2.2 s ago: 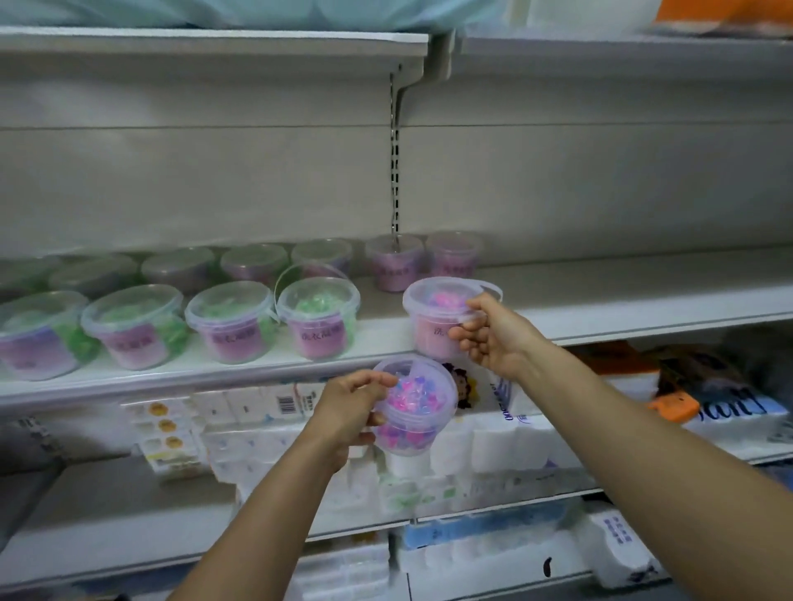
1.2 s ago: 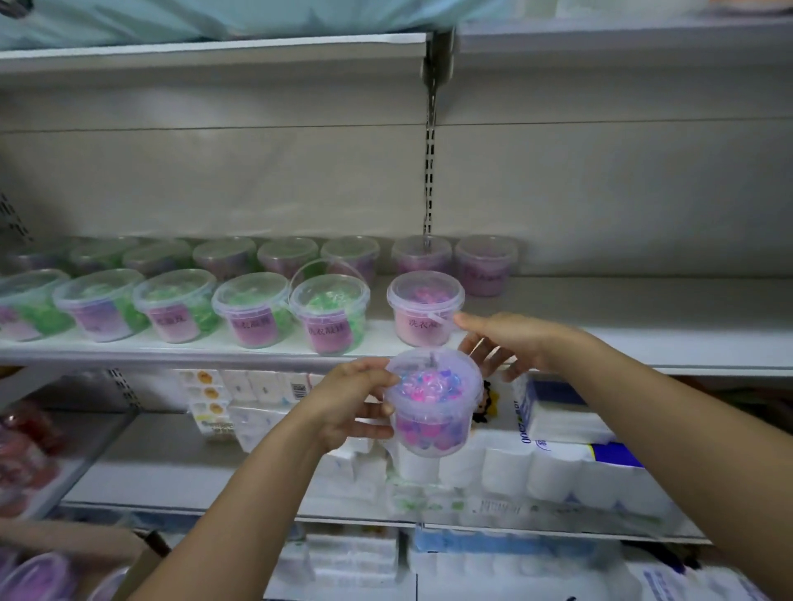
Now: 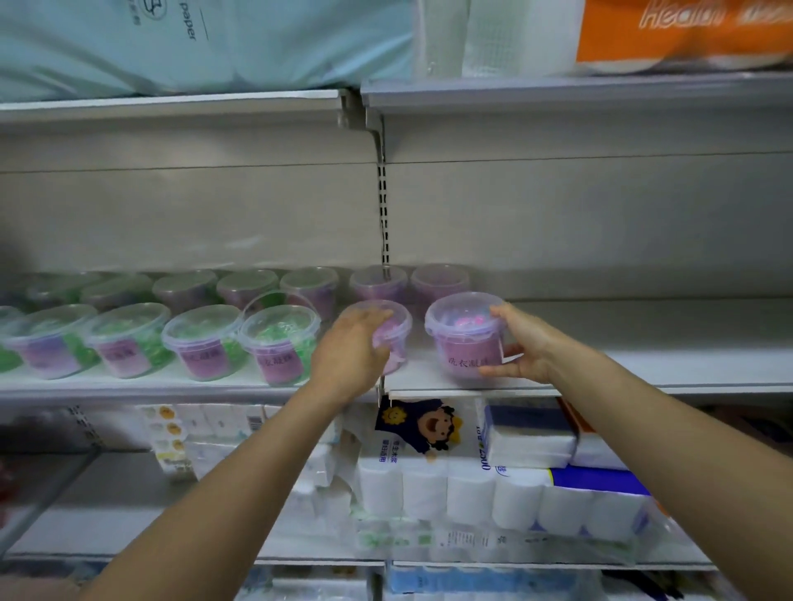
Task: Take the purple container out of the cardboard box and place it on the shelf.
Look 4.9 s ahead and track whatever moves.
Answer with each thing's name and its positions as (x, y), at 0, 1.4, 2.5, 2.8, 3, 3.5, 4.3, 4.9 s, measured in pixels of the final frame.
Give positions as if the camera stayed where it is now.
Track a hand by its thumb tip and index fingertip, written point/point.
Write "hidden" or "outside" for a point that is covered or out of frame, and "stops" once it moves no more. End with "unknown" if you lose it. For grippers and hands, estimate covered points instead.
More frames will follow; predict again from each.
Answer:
purple lidded plastic tub: (467, 333) (451, 336) stops
purple lidded plastic tub: hidden hidden outside outside outside outside (201, 585) (420, 517)
purple lidded plastic tub: hidden hidden outside outside outside outside outside (351, 589)
left hand: (382, 341)/(389, 309) (350, 404)/(342, 382) outside outside outside outside outside (361, 587)/outside
right hand: (485, 312)/(485, 319) (438, 390)/(434, 384) outside outside outside outside (210, 528)/(208, 541) (441, 517)/(445, 491)

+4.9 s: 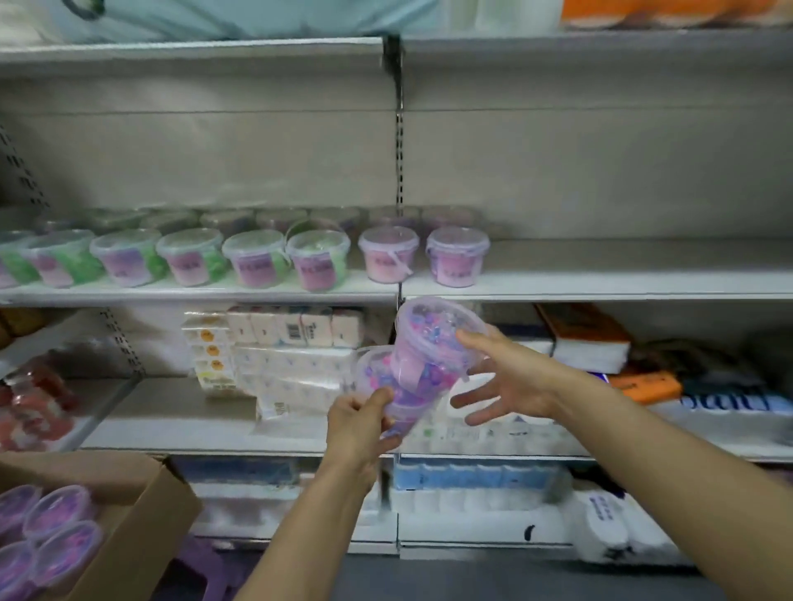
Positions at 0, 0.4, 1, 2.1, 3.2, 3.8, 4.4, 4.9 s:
purple lidded plastic tub: (435, 346) (465, 302) (538, 267) (524, 243) (501, 227) (501, 222) stops
purple lidded plastic tub: (389, 388) (416, 331) (472, 309) (531, 285) (479, 173) (529, 190) (533, 243) (533, 241)
left hand: (394, 393)/(382, 407) (414, 337)/(395, 343) (459, 312)/(448, 314) (506, 294)/(495, 298) (456, 174)/(450, 180) (490, 174)/(495, 188) (481, 247)/(477, 236) (476, 250)/(475, 239)
right hand: (450, 337)/(452, 335) (502, 296)/(492, 285) (564, 241)/(561, 243) (542, 241)/(528, 238) (519, 224)/(505, 224) (542, 169)/(527, 200) (548, 225)/(534, 246) (534, 257)/(527, 234)

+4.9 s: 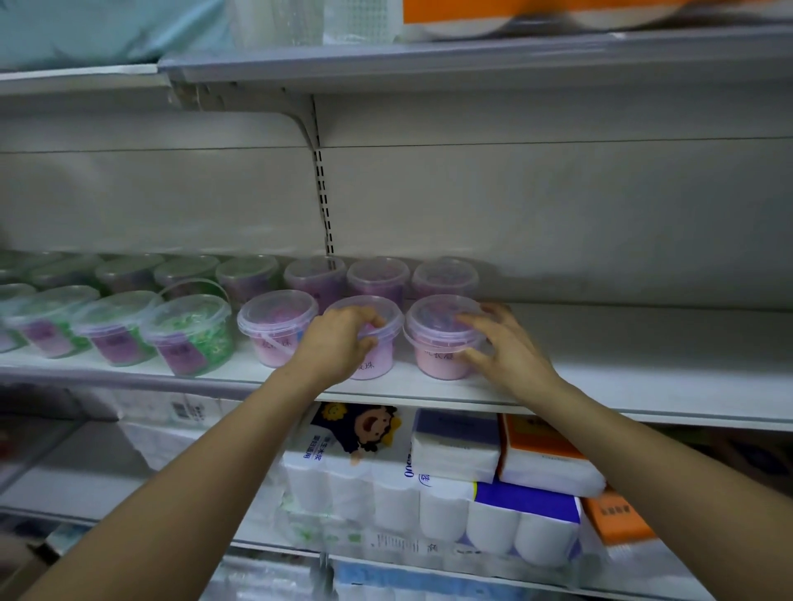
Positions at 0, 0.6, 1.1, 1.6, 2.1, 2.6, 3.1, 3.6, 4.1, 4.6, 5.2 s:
purple lidded plastic tub: hidden hidden hidden outside outside outside outside outside outside outside (281, 569)
purple lidded plastic tub: hidden hidden hidden outside outside outside outside outside outside outside (190, 491)
left hand: (374, 338)/(379, 319) (373, 339)/(379, 321) (372, 341)/(378, 318) (78, 531)/(97, 494) outside outside outside outside outside outside (137, 482)/(139, 489)
right hand: (457, 349)/(455, 312) (451, 347)/(445, 313) (459, 347)/(446, 315) (195, 474)/(182, 449) outside outside outside outside outside (17, 496)/(9, 508) (388, 522)/(383, 537)

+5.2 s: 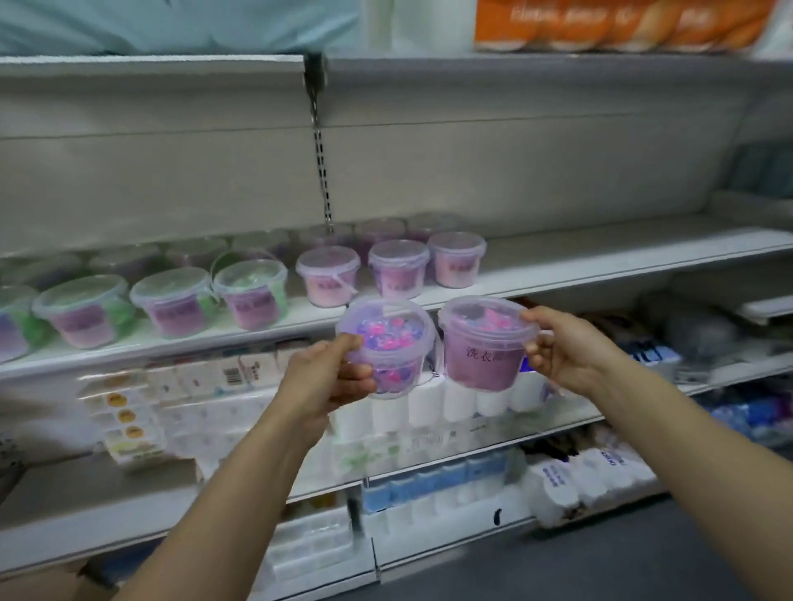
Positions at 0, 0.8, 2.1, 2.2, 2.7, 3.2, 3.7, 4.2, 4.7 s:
purple lidded plastic tub: (457, 258) (457, 258) (457, 258) (457, 258) (457, 258) (457, 258) (467, 256) (471, 253) (483, 247)
purple lidded plastic tub: (486, 341) (514, 245) (529, 201) stops
purple lidded plastic tub: (387, 346) (408, 213) (482, 192) (504, 200) (523, 194) (525, 222) (517, 248) (530, 241) (526, 243)
left hand: (363, 340)/(360, 348) (391, 202)/(391, 212) (457, 186)/(461, 193) (474, 188)/(478, 194) (513, 180)/(511, 186) (511, 191)/(492, 199) (485, 242)/(475, 238) (481, 246)/(475, 240) (474, 241)/(463, 228)
right hand: (517, 317)/(517, 324) (535, 241)/(536, 245) (508, 162)/(490, 192) (522, 153)/(500, 198) (544, 172)/(520, 206) (533, 203)/(523, 219) (534, 213)/(527, 239) (530, 250)/(512, 235) (507, 230)/(495, 220)

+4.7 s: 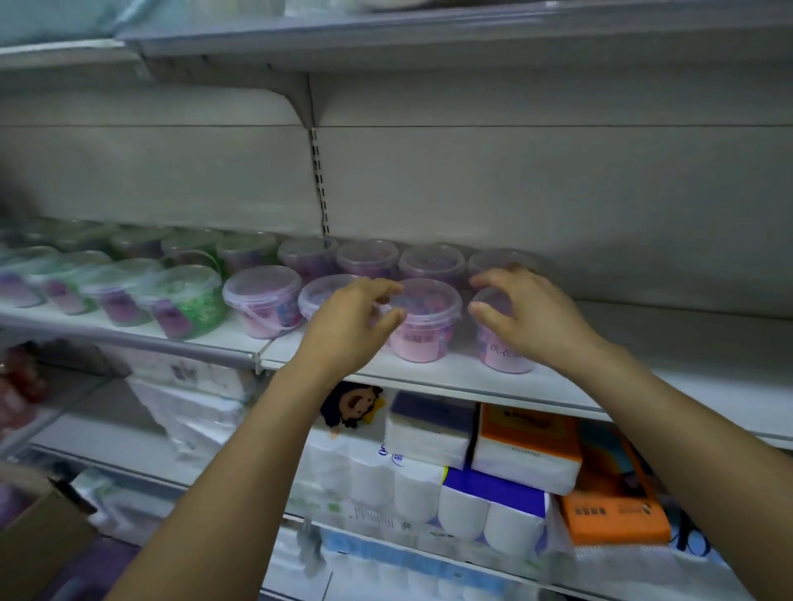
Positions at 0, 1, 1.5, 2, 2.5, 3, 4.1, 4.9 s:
purple lidded plastic tub: hidden outside outside outside outside outside (290, 509) (625, 378)
purple lidded plastic tub: hidden outside outside outside outside outside (193, 500) (444, 385)
left hand: (403, 309)/(402, 285) outside outside outside outside outside (186, 482)/(188, 484) (425, 365)/(429, 367)
right hand: (471, 303)/(469, 282) outside outside outside outside outside (330, 524)/(313, 594) (669, 384)/(669, 386)

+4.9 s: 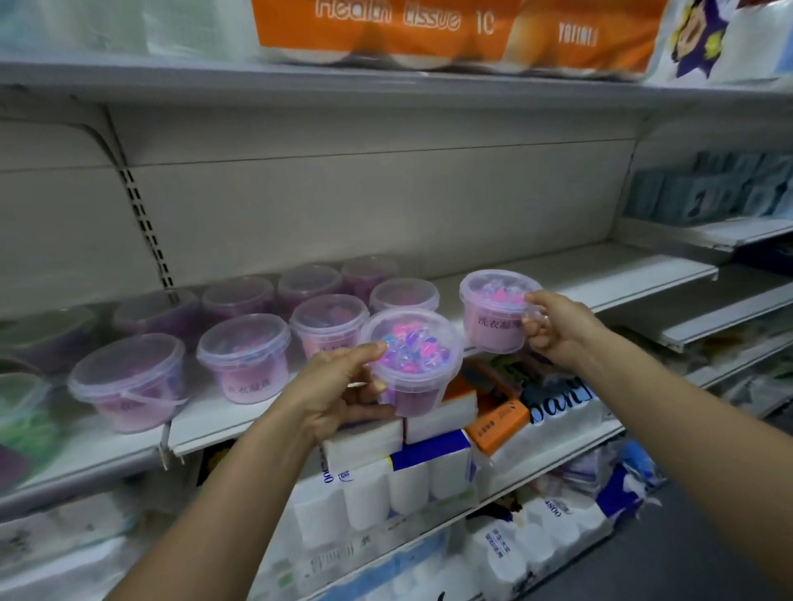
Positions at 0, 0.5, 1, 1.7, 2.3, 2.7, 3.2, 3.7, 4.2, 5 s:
purple lidded plastic tub: (499, 310) (482, 296) (461, 278) (472, 256) (472, 256) (472, 256) (472, 256) (472, 256) hidden hidden
purple lidded plastic tub: (411, 359) (421, 262) (423, 247) (454, 236) (483, 294) (479, 295) (485, 295) (507, 294) hidden hidden
left hand: (390, 351)/(386, 355) (391, 257)/(384, 268) (389, 248)/(387, 260) (418, 236)/(412, 243) (438, 310)/(425, 296) (417, 310)/(420, 300) (440, 303)/(426, 289) (347, 413)/(320, 389) outside unknown
right hand: (524, 302)/(522, 304) (504, 285)/(504, 288) (469, 276)/(459, 270) (468, 196)/(452, 237) (490, 273)/(487, 289) (488, 279)/(485, 289) (490, 264)/(485, 255) (410, 360)/(387, 351) outside outside

